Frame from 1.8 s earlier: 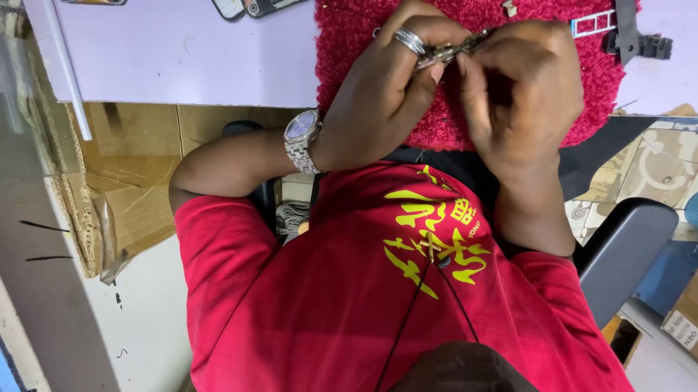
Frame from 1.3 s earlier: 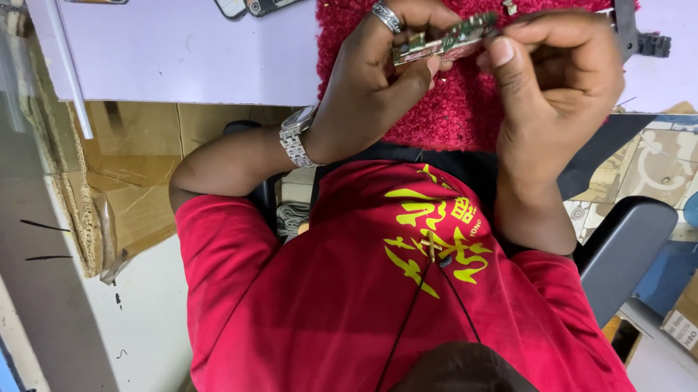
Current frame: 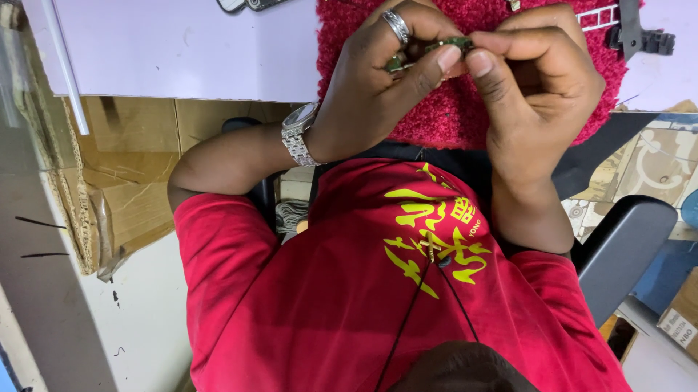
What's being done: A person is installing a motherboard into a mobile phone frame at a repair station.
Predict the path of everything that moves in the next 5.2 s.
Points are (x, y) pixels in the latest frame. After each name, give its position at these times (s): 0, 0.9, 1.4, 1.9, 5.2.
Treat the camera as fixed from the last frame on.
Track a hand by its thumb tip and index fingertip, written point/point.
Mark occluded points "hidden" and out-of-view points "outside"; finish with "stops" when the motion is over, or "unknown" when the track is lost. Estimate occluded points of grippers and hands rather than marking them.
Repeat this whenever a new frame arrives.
green phone motherboard: (432, 53) (434, 62) (444, 64) (460, 57) (463, 30)
left hand: (454, 52)/(456, 45) (451, 63)/(454, 52) (449, 73)/(464, 55) (449, 58)/(462, 19) (425, 33)/outside
right hand: (473, 43)/(480, 36) (473, 43)/(481, 48) (477, 46)/(482, 59) (509, 36)/(518, 47) unknown

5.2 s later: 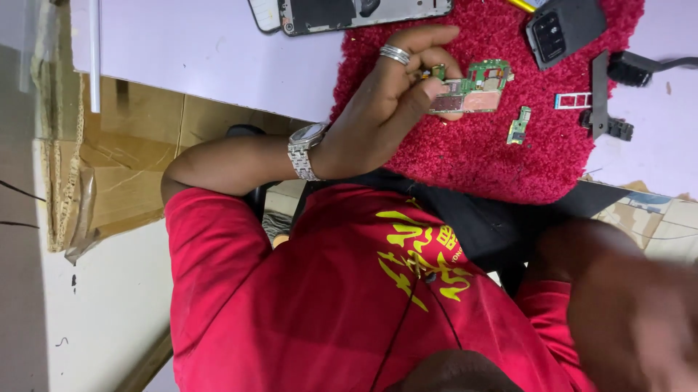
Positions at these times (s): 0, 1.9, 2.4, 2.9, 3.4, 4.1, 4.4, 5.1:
green phone motherboard: (467, 89) (639, 66) (661, 55) (637, 42) (545, 78) (495, 103) (470, 116) (477, 113)
gray phone frame: (365, 11) (394, 3) (439, 97) (443, 104) (399, 90) (390, 81) (322, 151) (430, 134)
left hand: (436, 86)/(453, 31) (413, 23)/(372, 5) (391, 82)/(473, 100) (401, 84)/(474, 110) (346, 42)/(445, 47) (329, 76)/(401, 36) (366, 233)/(266, 115) (404, 121)/(428, 38)

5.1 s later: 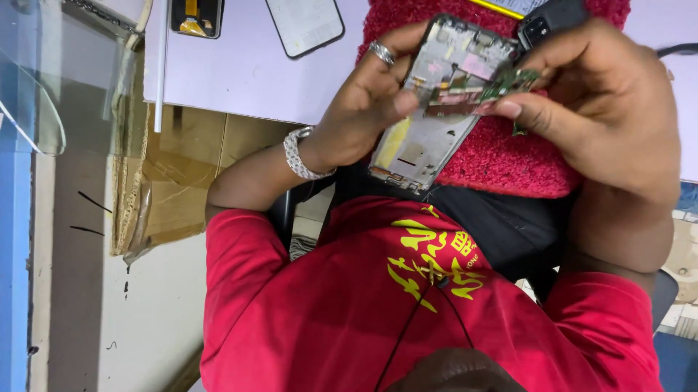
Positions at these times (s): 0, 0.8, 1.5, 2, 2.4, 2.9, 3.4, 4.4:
green phone motherboard: (480, 93) (472, 78) (458, 71) (463, 69) (478, 67) (497, 64) (465, 63) (456, 66)
left hand: (412, 99)/(429, 29) (422, 95)/(429, 44) (422, 95)/(422, 47) (417, 99)/(424, 46) (417, 88)/(419, 43) (413, 82)/(415, 40) (407, 83)/(412, 45) (424, 100)/(416, 49)
right hand: (502, 103)/(532, 68) (479, 98)/(541, 45) (458, 98)/(512, 43) (462, 84)/(526, 33) (656, 69)/(612, 43) (486, 83)/(578, 29) (460, 83)/(530, 31) (452, 88)/(511, 33)

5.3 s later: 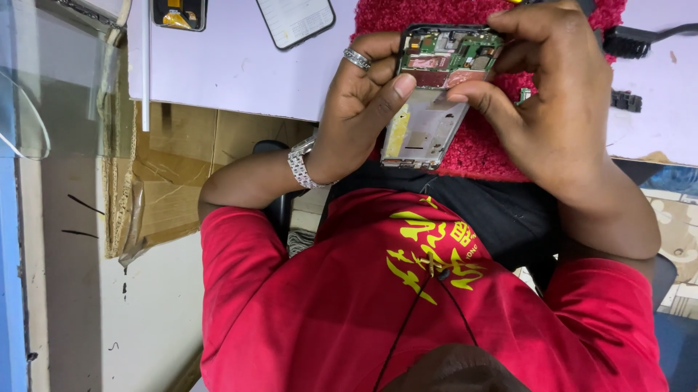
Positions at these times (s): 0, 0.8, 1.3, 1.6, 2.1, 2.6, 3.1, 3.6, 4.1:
green phone motherboard: (449, 60) (435, 63) (438, 69) (440, 73) (441, 74) (440, 74) (443, 79) (436, 58) (443, 78)
gray phone frame: (434, 100) (427, 103) (428, 109) (429, 111) (432, 112) (431, 111) (433, 114) (428, 99) (435, 103)
left hand: (410, 84)/(412, 48) (429, 81)/(421, 47) (434, 93)/(424, 59) (435, 98)/(425, 61) (434, 100)/(423, 66) (436, 97)/(427, 65) (439, 102)/(429, 69) (425, 77)/(420, 42) (441, 93)/(402, 8)
right hand: (448, 85)/(499, 21) (478, 48)/(497, 44) (478, 51)/(498, 52) (478, 55)/(498, 56) (481, 57)/(495, 56) (481, 62)/(500, 60) (483, 71)/(502, 67) (452, 84)/(496, 31) (493, 67)/(509, 86)

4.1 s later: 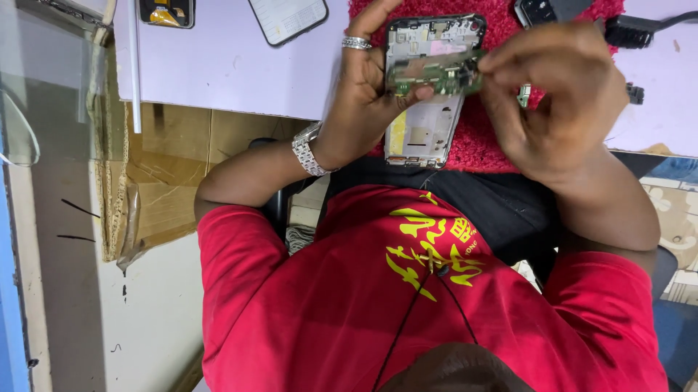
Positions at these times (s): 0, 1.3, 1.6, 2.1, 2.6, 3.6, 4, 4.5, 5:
green phone motherboard: (436, 75) (444, 60) (440, 68) (433, 82) (433, 81) (397, 86) (381, 88) (420, 64) (417, 69)
gray phone frame: (429, 100) (431, 98) (425, 92) (429, 101) (430, 102) (391, 116) (407, 81) (429, 92) (426, 99)
left hand: (435, 90)/(393, 2) (428, 82)/(432, 54) (422, 72)/(427, 39) (429, 87)/(436, 69) (428, 88)/(430, 72) (340, 61)/(400, 67) (360, 85)/(409, 69) (418, 63)/(411, 64) (418, 67)/(411, 68)
right hand: (488, 64)/(504, 83) (500, 41)/(525, 31) (649, 4)/(605, 24) (464, 71)/(481, 70) (466, 73)/(488, 53) (416, 155)/(396, 136) (428, 142)/(433, 100) (489, 49)/(488, 44) (461, 49)/(462, 37)

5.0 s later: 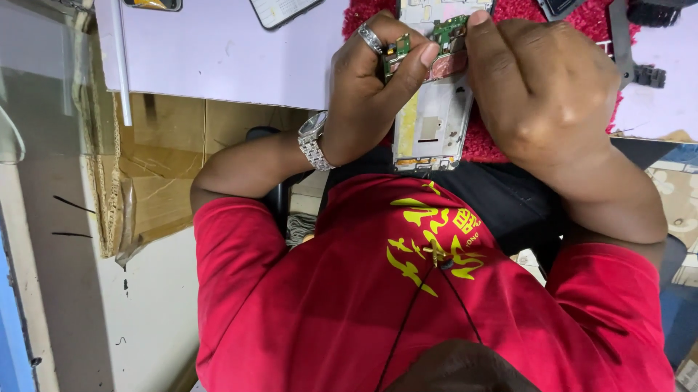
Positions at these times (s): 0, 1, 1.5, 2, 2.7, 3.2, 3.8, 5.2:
green phone motherboard: (429, 51) (427, 54) (425, 54) (423, 54) (423, 50) (424, 47) (440, 52) (445, 50)
left hand: (430, 49)/(422, 51) (427, 40)/(417, 48) (425, 40)/(418, 45) (424, 36)/(418, 45) (423, 34)/(415, 42) (419, 35)/(413, 40) (427, 45)/(431, 44) (436, 52)/(438, 10)
right hand: (478, 28)/(480, 15) (472, 24)/(478, 29) (470, 30)/(472, 24) (462, 38)/(468, 21) (526, 11)/(522, 28) unknown

